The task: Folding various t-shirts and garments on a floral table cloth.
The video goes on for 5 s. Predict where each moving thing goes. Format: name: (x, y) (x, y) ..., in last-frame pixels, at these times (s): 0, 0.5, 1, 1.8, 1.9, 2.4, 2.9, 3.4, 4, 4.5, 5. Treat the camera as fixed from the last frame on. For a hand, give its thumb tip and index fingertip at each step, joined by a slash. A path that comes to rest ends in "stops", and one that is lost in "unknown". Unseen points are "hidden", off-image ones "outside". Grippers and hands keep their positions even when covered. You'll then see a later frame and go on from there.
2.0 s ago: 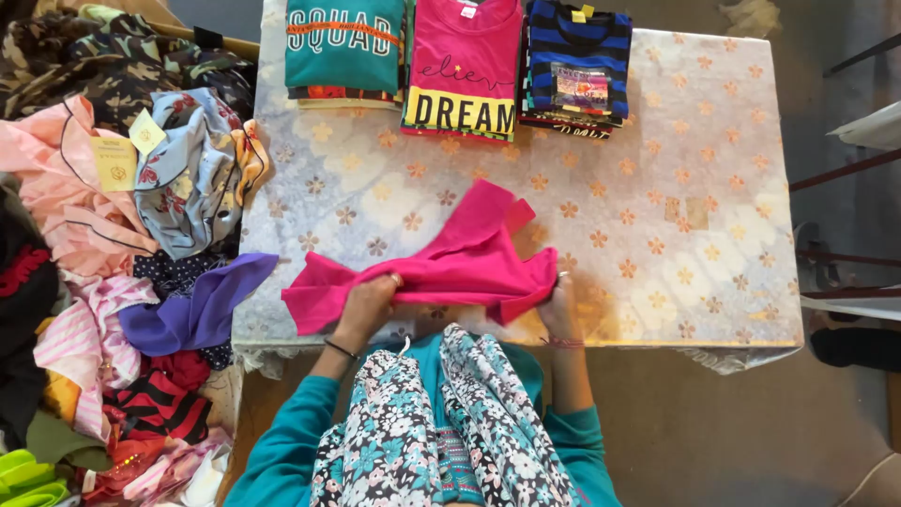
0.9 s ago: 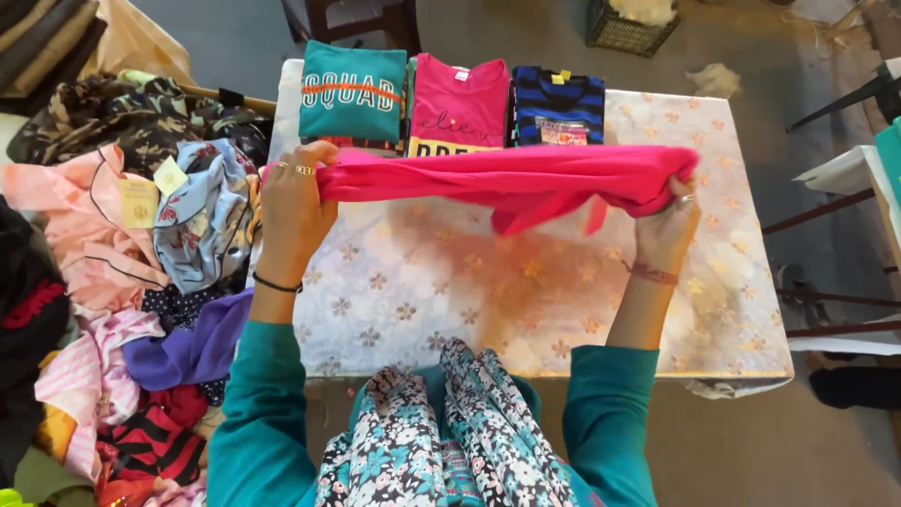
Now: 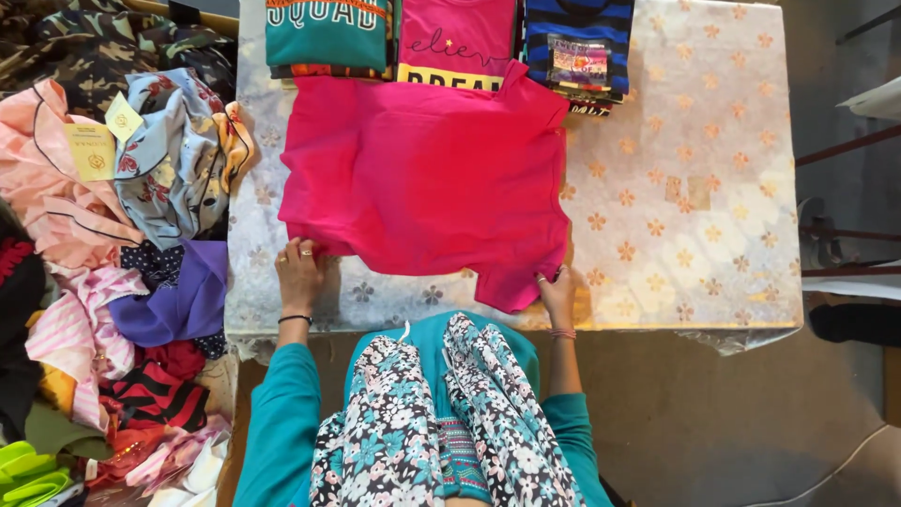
bright pink "Stay Strong Forever" t-shirt: (427, 180) (425, 211) (421, 211) (422, 200) (422, 193) (419, 198) (419, 209) (419, 213) (416, 216) (422, 224) (416, 227)
left hand: (324, 254)/(312, 241) (291, 306)/(291, 302) (293, 291)/(260, 294) (271, 255)/(256, 245) (273, 230)/(263, 219) (287, 248)/(263, 255) (290, 264)/(277, 266) (279, 275)/(254, 272) (333, 236)/(310, 210) (445, 192)/(429, 159) (499, 134)/(496, 117)
right hand: (537, 272)/(549, 271) (550, 297)/(554, 301) (548, 304)/(559, 311) (585, 267)/(578, 260) (579, 235)/(578, 226) (563, 249)/(579, 251) (565, 261)/(578, 263) (572, 280)/(590, 270) (510, 250)/(529, 225) (513, 253)/(533, 230) (513, 256)/(535, 231)

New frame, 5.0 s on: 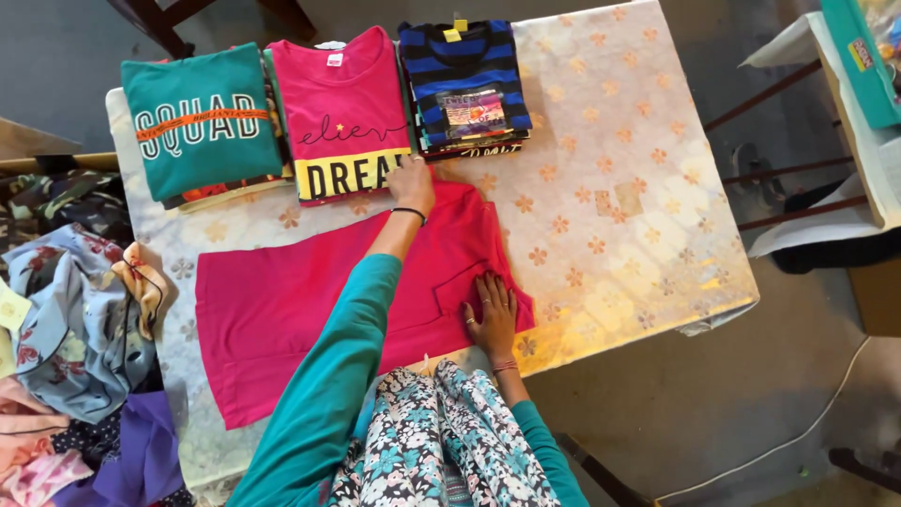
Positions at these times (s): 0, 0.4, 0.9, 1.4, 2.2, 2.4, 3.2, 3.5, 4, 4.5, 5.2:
bright pink "Stay Strong Forever" t-shirt: (359, 299) (362, 298) (357, 317) (359, 320) (374, 325) (365, 324) (364, 311) (367, 311) (357, 308) (357, 317) (350, 320)
left hand: (421, 177)/(414, 160) (448, 190)/(439, 187) (438, 308)/(454, 283) (350, 271)/(351, 256) (235, 287)/(240, 282) (221, 310)/(216, 297) (208, 292)/(193, 289) (201, 295)/(170, 289) (271, 299)/(263, 282) (235, 333)/(230, 328) (291, 318)/(250, 301)
right hand: (465, 304)/(481, 274) (464, 304)/(479, 277) (463, 306)/(476, 279) (440, 329)/(433, 298) (480, 317)/(473, 310) (478, 323)/(472, 310) (503, 216)/(506, 218) (499, 225)/(522, 212) (428, 312)/(433, 281) (450, 300)/(443, 290) (466, 282)/(484, 271)

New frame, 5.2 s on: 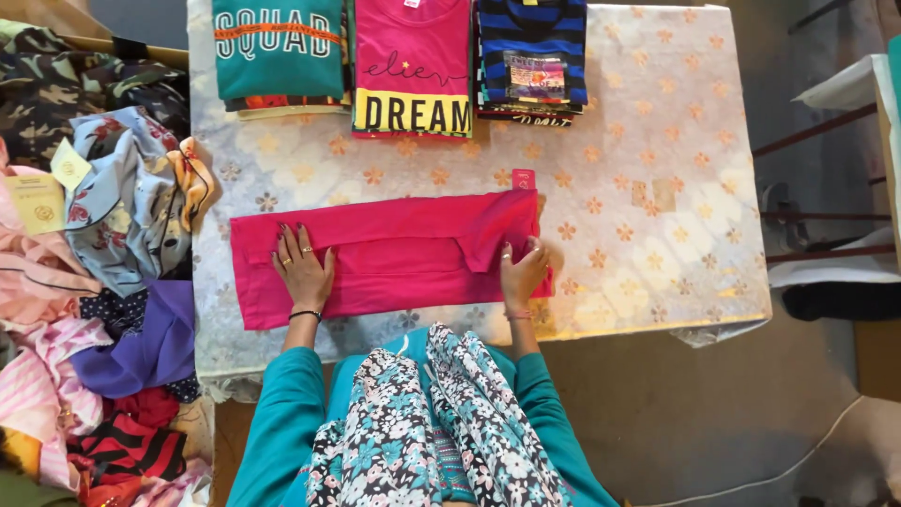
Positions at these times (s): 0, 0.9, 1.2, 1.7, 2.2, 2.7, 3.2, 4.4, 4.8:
left hand: (333, 249)/(300, 224) (337, 249)/(304, 223) (334, 249)/(302, 223) (336, 248)/(304, 223) (419, 256)/(417, 228) (490, 278)/(496, 267) (485, 298)/(488, 274) (499, 269)/(506, 216) (463, 261)/(457, 216)
right hand: (506, 244)/(525, 237) (494, 231)/(513, 211) (506, 237)/(525, 216) (522, 238)/(530, 246) (524, 249)/(536, 248) (535, 260)/(549, 250) (517, 219)/(530, 218) (524, 223)/(526, 209) (495, 228)/(515, 197)

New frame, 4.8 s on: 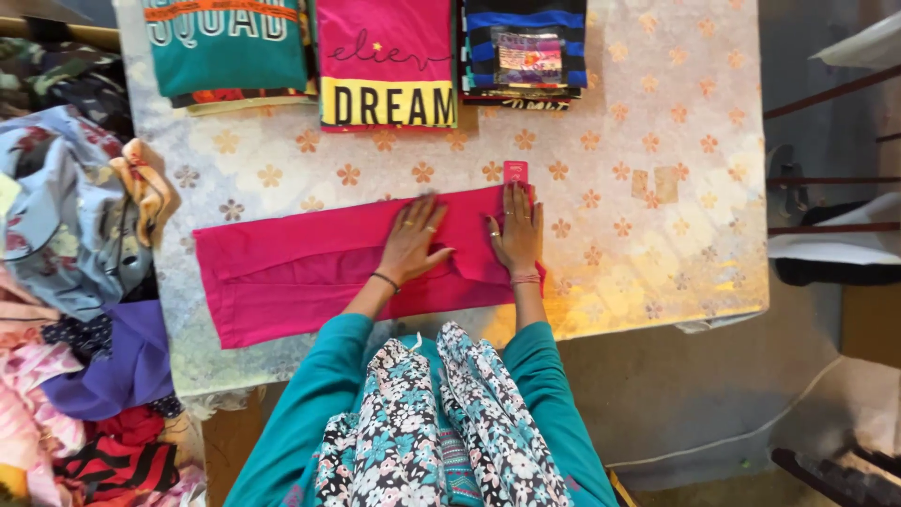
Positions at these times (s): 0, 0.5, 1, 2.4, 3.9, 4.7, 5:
bright pink "Stay Strong Forever" t-shirt: (370, 263) (370, 261) (368, 249) (418, 245) (451, 228) stops
left hand: (452, 252)/(444, 203) (257, 247)/(211, 224) (212, 236)/(179, 243) (322, 227)/(313, 216) (397, 289)/(394, 270) (395, 288)/(395, 279) (383, 258)/(375, 250)
right hand: (487, 215)/(509, 182) (484, 221)/(501, 189) (476, 251)/(485, 221) (522, 224)/(512, 214) (513, 224)/(532, 227) (517, 250)/(528, 227) (518, 249)/(534, 233)

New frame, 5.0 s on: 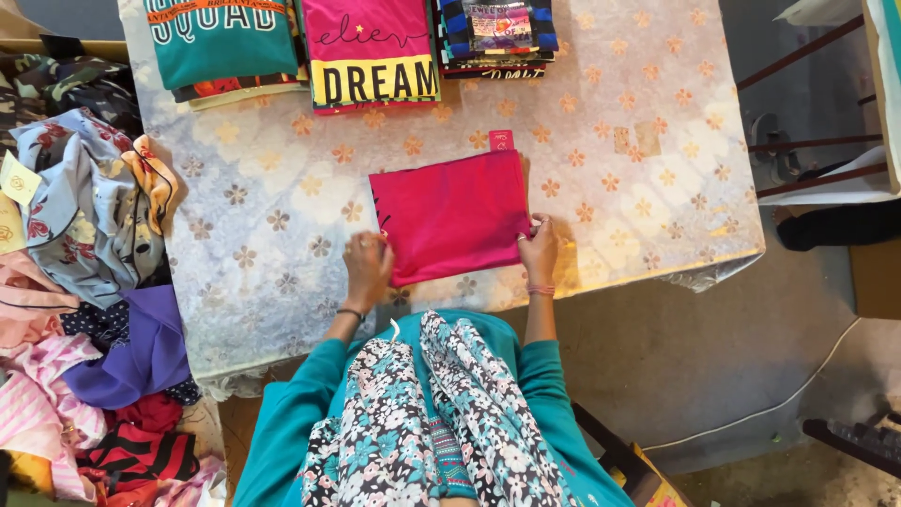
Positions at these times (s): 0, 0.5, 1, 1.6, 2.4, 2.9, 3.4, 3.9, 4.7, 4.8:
bright pink "Stay Strong Forever" t-shirt: (450, 217) (458, 221) (458, 220) (455, 222) (461, 220) (460, 218) (458, 212) (470, 207) (483, 211) (483, 212)
left hand: (390, 248)/(382, 240) (388, 180)/(383, 178) (430, 214)/(424, 188) (443, 255)/(416, 209) (432, 218)/(404, 179) (458, 251)/(439, 209) (429, 270)/(413, 226) (428, 281)/(415, 242) (542, 249)/(556, 226) (531, 263)/(539, 232)
right hand: (518, 235)/(533, 218) (522, 238)/(535, 224) (490, 221)/(506, 194) (472, 188)/(485, 157) (493, 224)/(508, 195) (493, 223)/(507, 195) (518, 220)/(540, 204) (536, 232)/(554, 236) (545, 240)/(541, 230) (554, 241)/(543, 238)

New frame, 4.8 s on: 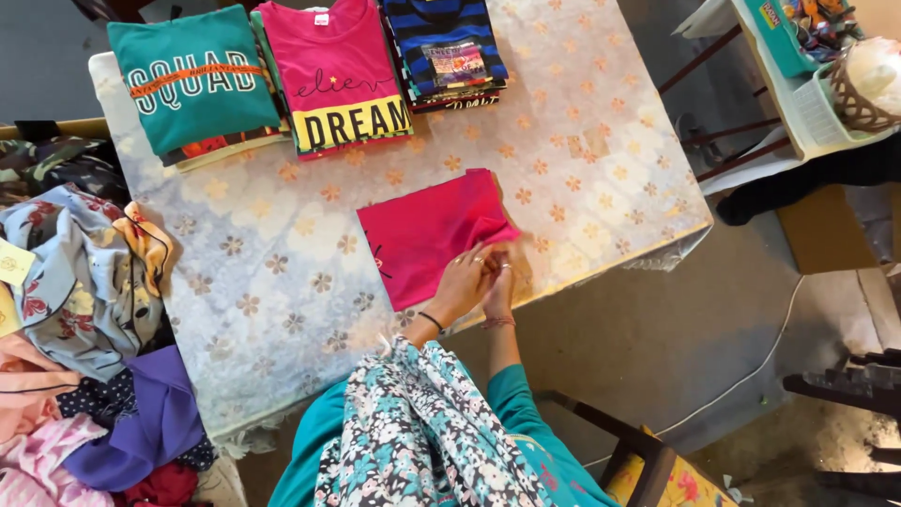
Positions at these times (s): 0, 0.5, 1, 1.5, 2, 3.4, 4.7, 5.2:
bright pink "Stay Strong Forever" t-shirt: (432, 237) (441, 239) (455, 243) (491, 294) (465, 276) (341, 114) (425, 57) (422, 54)
left hand: (487, 276)/(488, 244) (468, 306)/(474, 270) (499, 263)/(510, 240) (499, 328)/(517, 303) (379, 298)/(395, 275) (295, 99)/(268, 74) (388, 59)/(348, 17) (407, 105)/(396, 114)
right hand: (505, 251)/(494, 251) (500, 244)/(511, 240) (533, 269)/(522, 263) (514, 267)/(504, 261) (495, 235)/(488, 224) (377, 77)/(386, 72) (473, 45)/(488, 31) (488, 93)/(492, 95)

